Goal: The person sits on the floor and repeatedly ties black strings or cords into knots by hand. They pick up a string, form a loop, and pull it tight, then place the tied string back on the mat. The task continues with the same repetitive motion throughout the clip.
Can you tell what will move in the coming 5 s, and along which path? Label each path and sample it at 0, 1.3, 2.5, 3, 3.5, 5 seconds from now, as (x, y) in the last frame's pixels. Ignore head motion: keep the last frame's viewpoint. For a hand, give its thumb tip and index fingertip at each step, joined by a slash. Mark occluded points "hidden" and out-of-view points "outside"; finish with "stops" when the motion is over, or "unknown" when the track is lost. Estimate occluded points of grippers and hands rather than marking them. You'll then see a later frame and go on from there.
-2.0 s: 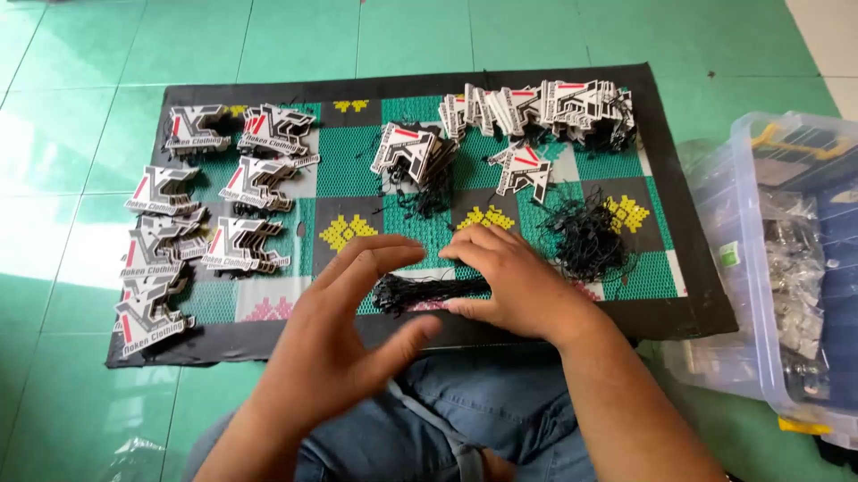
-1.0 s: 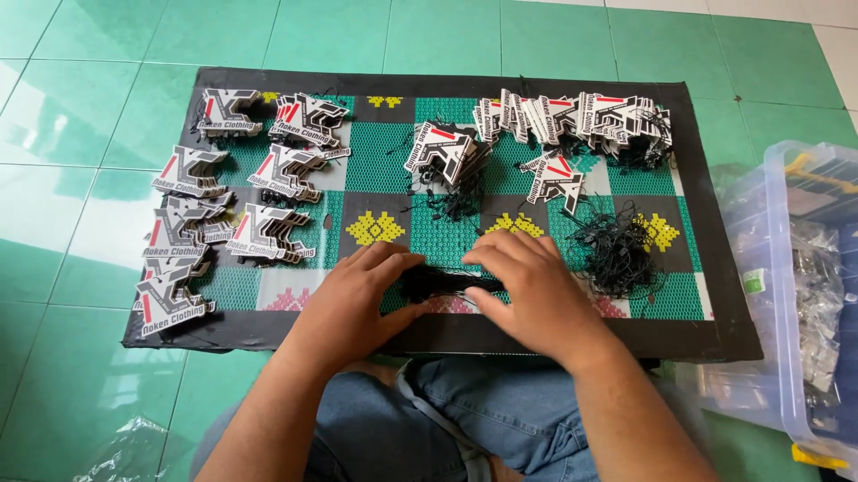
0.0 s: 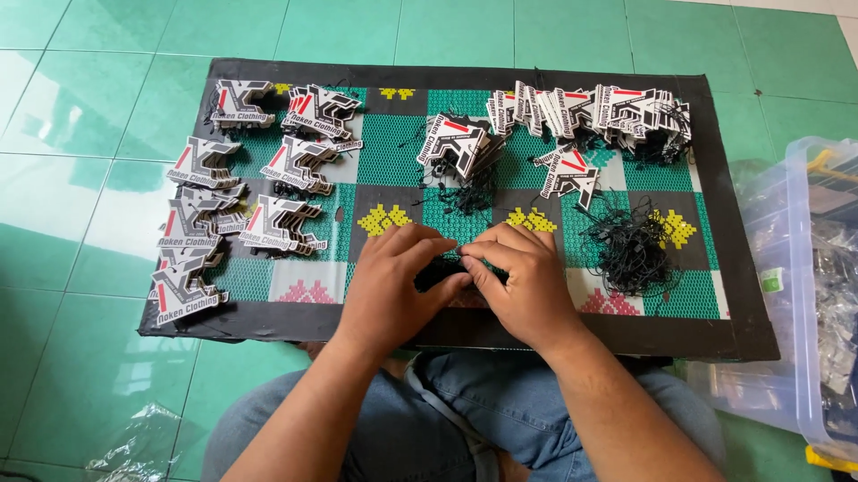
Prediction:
bundle of black strings: (446, 270) (468, 274) (464, 275) (457, 276) (462, 273) (472, 279)
single black string: hidden hidden hidden hidden (462, 255) (470, 309)
left hand: (463, 278)/(456, 246) (431, 289)/(425, 266) (430, 253)/(423, 252) (447, 263)/(443, 260) (463, 277)/(462, 242) (415, 306)/(415, 296)
right hand: (467, 257)/(461, 263) (508, 283)/(503, 270) (488, 255)/(485, 262) (466, 267)/(468, 271) (473, 255)/(471, 263) (515, 323)/(522, 323)

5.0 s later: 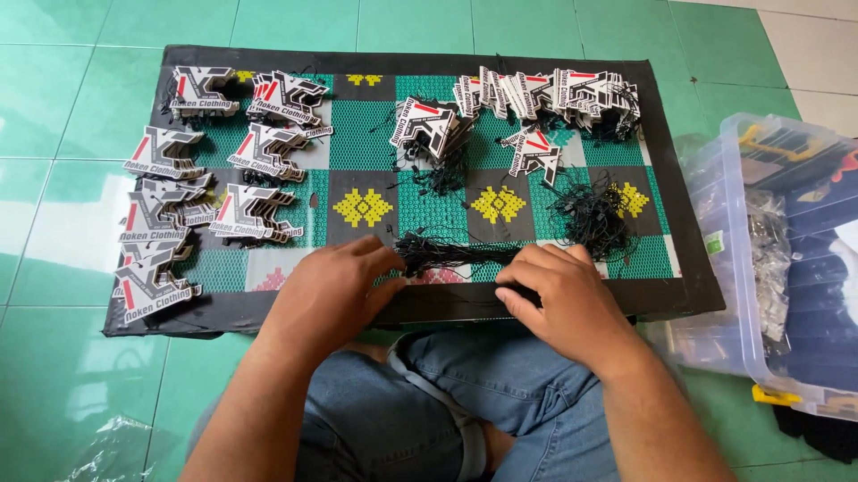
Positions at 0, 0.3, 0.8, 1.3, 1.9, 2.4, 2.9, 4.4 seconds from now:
bundle of black strings: (459, 253) (459, 253) (448, 247) (452, 245) (452, 245) (443, 246) (445, 242) (451, 239)
single black string: hidden hidden hidden (440, 249) (451, 280) hidden hidden hidden
left hand: (400, 283)/(398, 274) (416, 267)/(414, 259) (423, 242)/(418, 240) (404, 254)/(405, 249) (403, 278)/(399, 265) (420, 246)/(420, 232) (426, 232)/(423, 219) (424, 248)/(421, 245)
right hand: (496, 292)/(502, 292) (467, 287)/(472, 277) (465, 247)/(470, 238) (483, 255)/(471, 255) (492, 282)/(499, 282) (445, 262)/(456, 254) (463, 237)/(463, 239) (481, 253)/(467, 249)

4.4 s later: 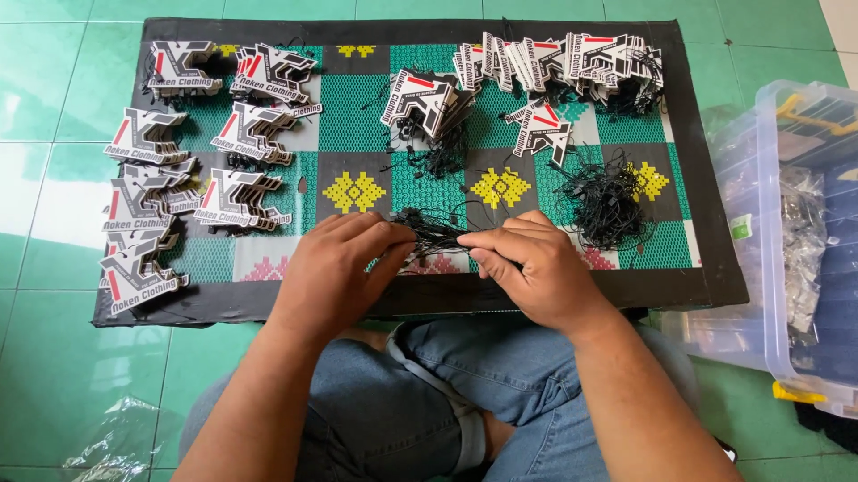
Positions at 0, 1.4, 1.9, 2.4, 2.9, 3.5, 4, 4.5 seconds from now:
bundle of black strings: (442, 233) (438, 215) (442, 213) (442, 213) (442, 213) (442, 213) (446, 222) (449, 216)
single black string: hidden hidden (450, 235) (452, 241) (436, 240) (442, 275) hidden hidden
left hand: (412, 243)/(410, 240) (414, 235)/(407, 225) (449, 241)/(440, 237) (449, 246)/(440, 243) (400, 245)/(401, 241) (396, 278)/(388, 271) (414, 239)/(418, 194) (405, 234)/(409, 205)
right hand: (475, 248)/(460, 243) (464, 230)/(469, 234) (456, 235)/(460, 237) (457, 239)/(461, 242) (479, 240)/(475, 244) (487, 279)/(489, 279) (481, 257)/(481, 235) (504, 217)/(491, 203)

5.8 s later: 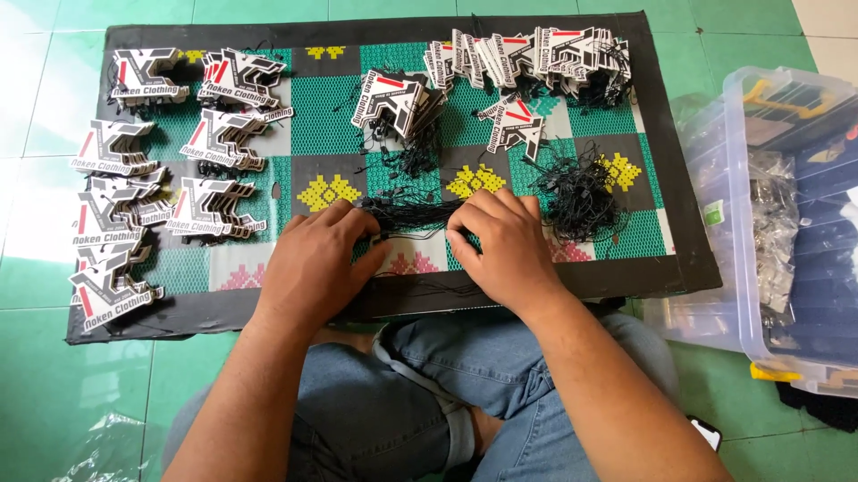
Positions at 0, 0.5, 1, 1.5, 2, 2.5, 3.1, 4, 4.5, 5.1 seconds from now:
single black string: (413, 236) (413, 237) (414, 237) (418, 238) (414, 247) (423, 244) (411, 225) (421, 271) hidden hidden
left hand: (387, 244)/(372, 235) (387, 248)/(372, 243) (385, 250)/(371, 253) (414, 256)/(401, 256) (378, 247)/(383, 250) (345, 250)/(357, 245) (344, 239)/(357, 233) (350, 277)/(356, 271) (371, 247)/(371, 230) (376, 233)/(371, 231)
right hand: (450, 234)/(457, 239) (447, 233)/(455, 238) (447, 232)/(456, 237) (412, 249)/(413, 221) (444, 248)/(449, 254) (476, 231)/(484, 238) (471, 230)/(476, 235) (477, 265)/(494, 270) (476, 250)/(490, 250) (491, 234)/(491, 221)

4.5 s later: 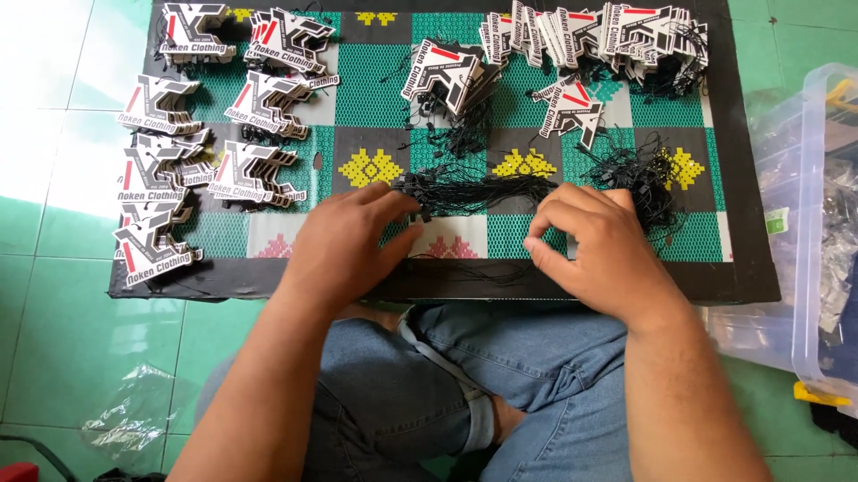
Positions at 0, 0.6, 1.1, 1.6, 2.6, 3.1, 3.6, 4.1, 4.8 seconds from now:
single black string: hidden hidden (484, 193) (472, 230) (455, 258) hidden hidden hidden hidden
left hand: (415, 230)/(415, 212) (419, 215)/(413, 212) (411, 195)/(408, 192) (458, 236)/(459, 232) (410, 245)/(402, 237) (456, 229)/(455, 215) (460, 208)/(449, 206) (467, 216)/(464, 210) (444, 200)/(451, 198)
right hand: (524, 243)/(538, 243) (538, 227)/(541, 213) (564, 188)/(562, 182) (487, 237)/(476, 230) (505, 242)/(506, 233) (491, 225)/(506, 226) (482, 218)/(484, 194) (468, 229)/(468, 197) (516, 199)/(510, 187)

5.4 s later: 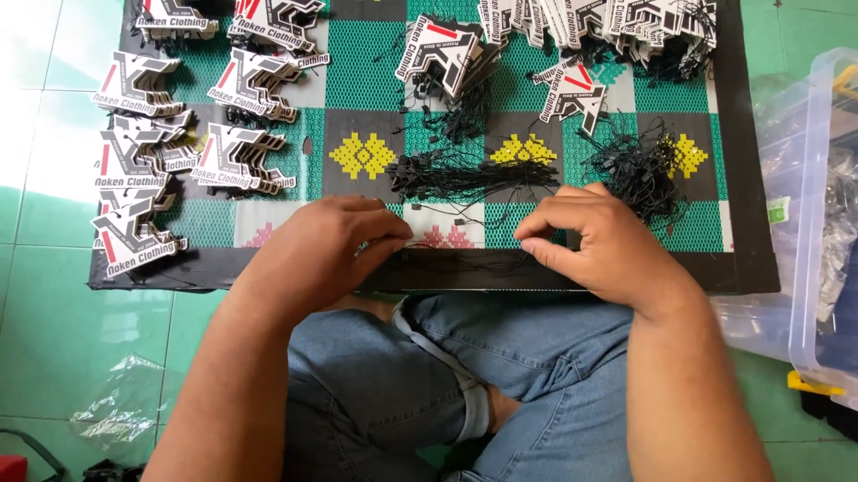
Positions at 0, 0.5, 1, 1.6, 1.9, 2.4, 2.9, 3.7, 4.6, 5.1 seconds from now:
single black string: (456, 213) (456, 213) (456, 213) (466, 212) (470, 209) (461, 211) (452, 213) (450, 254) hidden hidden
single black string: hidden hidden hidden hidden hidden hidden hidden (459, 210) (464, 212) (470, 225)
left hand: (398, 241)/(403, 242) (404, 277)/(401, 243) (412, 270)/(408, 251) (460, 234)/(453, 217) (468, 219)/(455, 211) (429, 204)/(422, 200) (410, 203)/(405, 203) (391, 265)/(387, 258) (457, 238)/(461, 199) (465, 234)/(466, 223)
right hand: (524, 238)/(519, 241) (509, 266)/(514, 251) (489, 246)/(497, 242) (474, 219)/(486, 220) (479, 214)/(482, 211) (502, 196)/(498, 183) (494, 209)/(490, 211) (504, 261)/(504, 255) (480, 219)/(487, 221) (469, 225)/(477, 229)

